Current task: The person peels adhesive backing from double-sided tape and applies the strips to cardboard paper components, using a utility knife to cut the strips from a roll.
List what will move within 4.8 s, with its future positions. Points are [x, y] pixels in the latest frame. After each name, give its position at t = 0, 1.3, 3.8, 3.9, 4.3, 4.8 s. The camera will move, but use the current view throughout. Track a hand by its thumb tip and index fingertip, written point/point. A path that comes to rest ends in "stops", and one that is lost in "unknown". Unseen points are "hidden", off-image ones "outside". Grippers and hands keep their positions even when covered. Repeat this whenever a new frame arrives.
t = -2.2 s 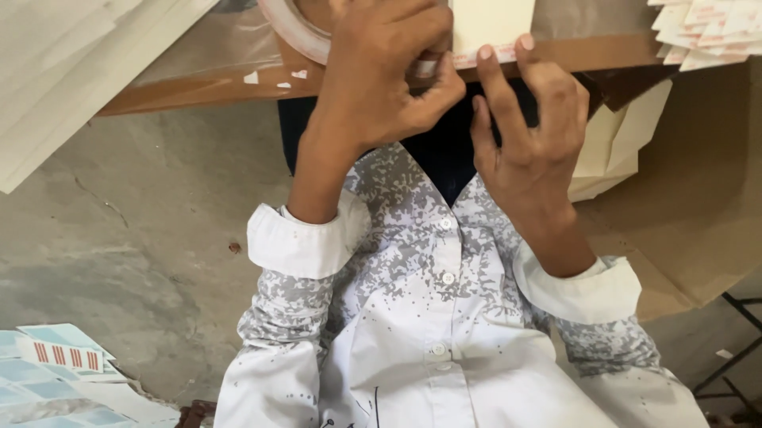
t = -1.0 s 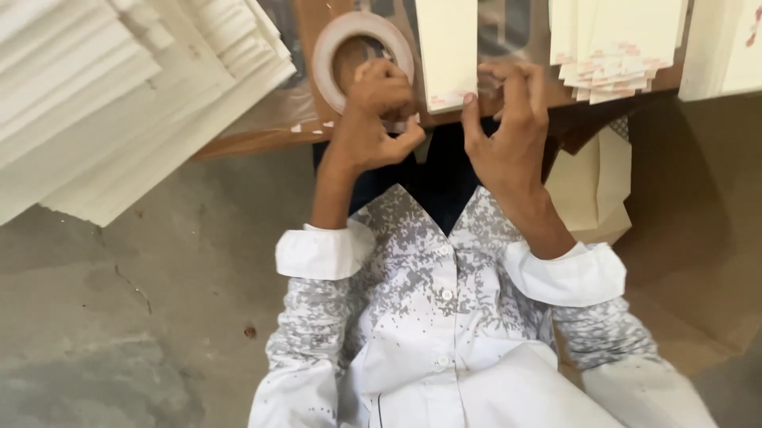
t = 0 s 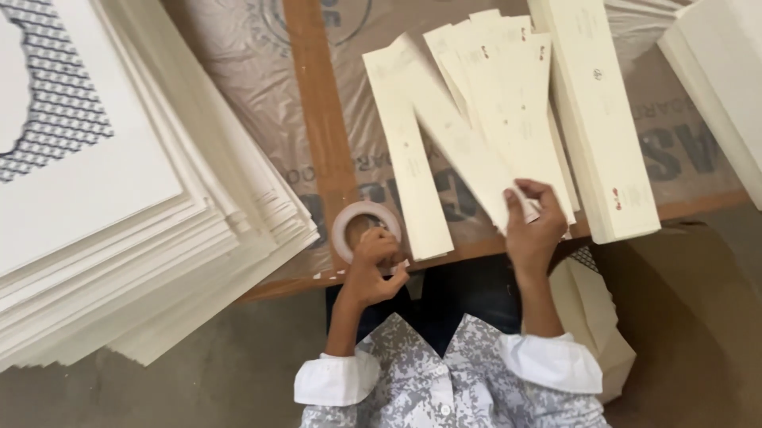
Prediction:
left hand: [403, 266]/[390, 263] [401, 264]/[397, 256] [409, 256]/[407, 251] [405, 261]/[405, 252] [389, 270]/[389, 265] [386, 268]/[388, 263]
right hand: [506, 192]/[517, 182] [409, 275]/[411, 273] unknown

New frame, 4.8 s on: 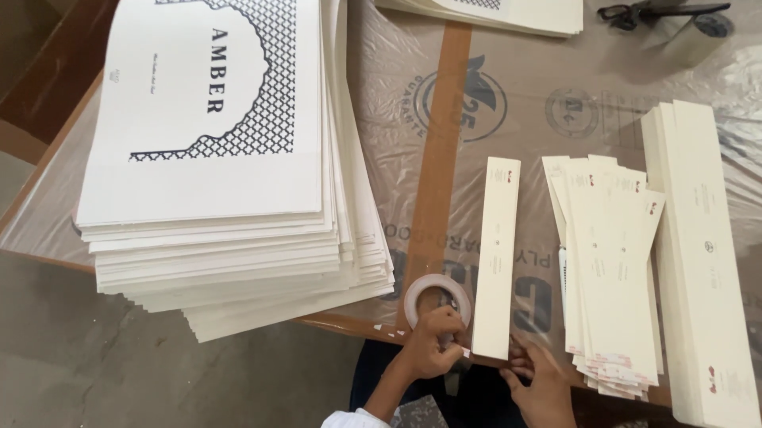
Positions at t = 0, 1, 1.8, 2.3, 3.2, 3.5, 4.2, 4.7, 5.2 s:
roll of double-sided tape: [437, 306] [444, 291] [432, 292] [430, 295] [428, 291] [430, 293] [430, 292] [443, 296] [444, 310]
long cream card strip: [497, 257] [497, 257] [497, 257] [497, 257] [497, 257] [497, 257] [492, 319] [503, 267] [517, 250]
left hand: [455, 347]/[458, 342] [471, 339]/[469, 332] [469, 328]/[470, 315] [471, 326]/[474, 308] [467, 326]/[468, 315] [463, 327]/[464, 318] [471, 332]/[467, 314] [471, 347]/[471, 336] [467, 354]/[464, 346]
right hand: [500, 370]/[514, 337] [480, 350]/[488, 349] [506, 347]/[510, 353] [506, 339]/[509, 342] [501, 337]/[506, 340] [504, 340]/[519, 353] [492, 359]/[485, 335] [489, 367]/[483, 340] [502, 350]/[524, 326]

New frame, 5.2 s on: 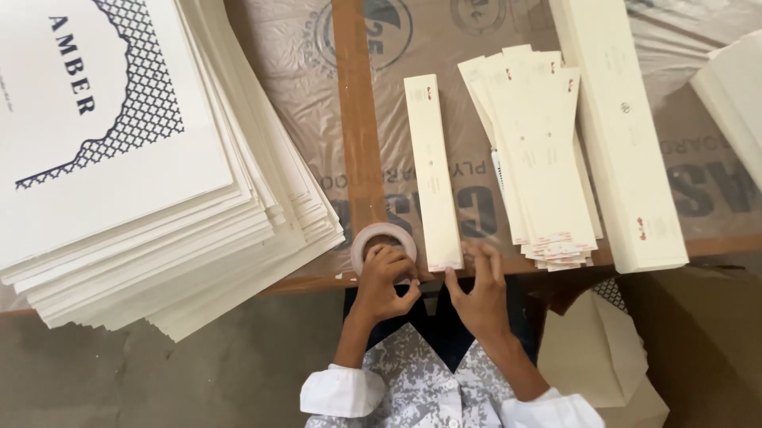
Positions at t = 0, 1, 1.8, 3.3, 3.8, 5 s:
long cream card strip: [433, 172] [426, 202] [458, 207] [529, 152] stops
long cream card strip: hidden hidden [410, 204] [419, 166] [421, 169] [425, 171]
left hand: [416, 285]/[410, 279] [417, 290]/[410, 285] [411, 292]/[405, 288] [407, 286]/[400, 282] [406, 283]/[398, 282] [394, 281]/[396, 279]
right hand: [446, 271]/[461, 243] [444, 257]/[464, 227] [541, 260]/[540, 245] [444, 248]/[454, 240] [443, 248]/[455, 234] [403, 288]/[407, 281]

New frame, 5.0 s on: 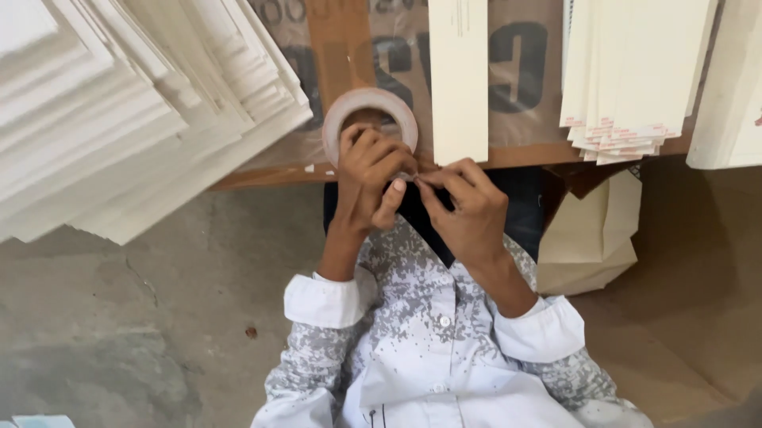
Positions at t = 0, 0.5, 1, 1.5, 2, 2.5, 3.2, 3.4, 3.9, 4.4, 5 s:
roll of double-sided tape: [370, 132] [379, 126] [383, 128] [387, 129] [385, 129] [381, 123] [381, 125] [380, 122] [381, 132] [382, 123] [383, 123]
left hand: [408, 187]/[408, 174] [400, 145]/[414, 148] [415, 171]/[426, 164] [423, 179]/[428, 163] [425, 157]/[431, 138] [422, 157]/[429, 135] [423, 150]/[432, 130] [426, 158]/[430, 138] [451, 174]/[462, 161] [450, 180]/[464, 166] [447, 180]/[460, 171]
right hand: [417, 185]/[423, 177] [425, 187]/[434, 181] [430, 174]/[439, 166] [424, 171]/[440, 167] [419, 180]/[436, 180] [457, 176]/[469, 181] [469, 172]/[478, 177] [470, 171]/[481, 178] [472, 176]/[483, 181] [470, 176]/[490, 169] [471, 179]/[480, 175]

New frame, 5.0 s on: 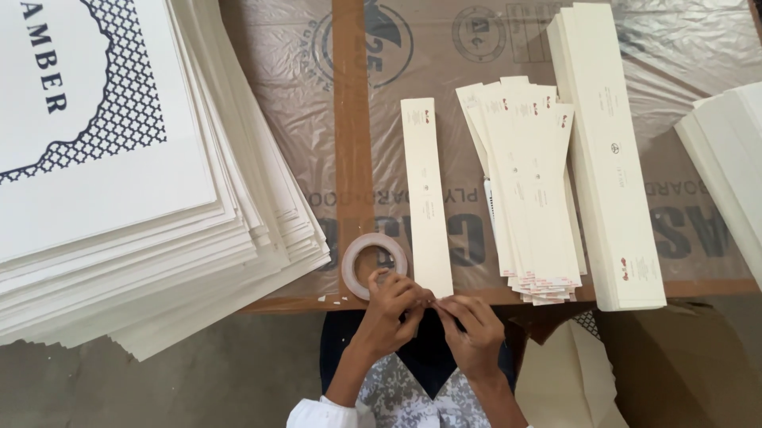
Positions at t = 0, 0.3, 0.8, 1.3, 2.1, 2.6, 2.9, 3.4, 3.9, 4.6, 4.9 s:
roll of double-sided tape: [374, 265] [374, 267] [371, 269] [374, 261] [374, 256] [361, 264] [356, 256] stops
left hand: [421, 307]/[429, 299] [421, 309]/[426, 302] [425, 310]/[416, 269] [417, 318]/[408, 297] [404, 293]/[403, 285] [404, 291]/[399, 282] [408, 290]/[398, 287] stops
right hand: [437, 306]/[443, 301] [432, 309]/[435, 306] [429, 316]/[431, 311] [445, 312]/[450, 307] [454, 300]/[462, 293] [450, 296]/[456, 291] [459, 294]/[462, 293] [446, 284]/[450, 283] [445, 283]/[449, 281] [443, 282]/[449, 278] [448, 283]/[470, 290]

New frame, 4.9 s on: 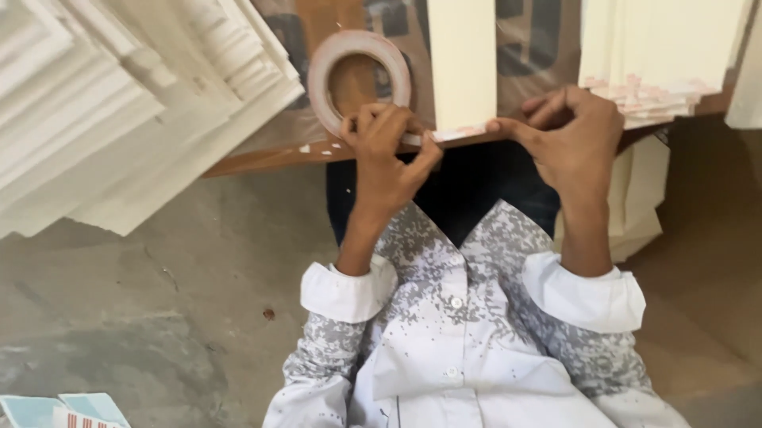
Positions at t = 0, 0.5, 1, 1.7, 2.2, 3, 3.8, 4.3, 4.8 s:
roll of double-sided tape: [360, 84] [355, 89] [356, 85] [359, 100] [377, 111] [379, 118] [393, 95] [356, 127] [375, 108]
long cream card strip: [463, 59] [463, 59] [463, 59] [463, 59] [463, 59] outside outside outside outside
left hand: [432, 138]/[418, 136] [427, 138]/[416, 139] [430, 140]/[418, 138] [444, 166]/[436, 163] [454, 176]/[446, 173] [456, 170]/[453, 154] [457, 149]/[448, 137] [434, 181]/[416, 133] [425, 152]/[401, 111]
right hand: [499, 120]/[532, 129] [492, 145]/[495, 127] [469, 155]/[449, 133] [459, 159]/[451, 141] [468, 170]/[464, 152] [473, 179]/[478, 146] [492, 165]/[505, 173] [494, 193]/[580, 154] [512, 165]/[546, 135]

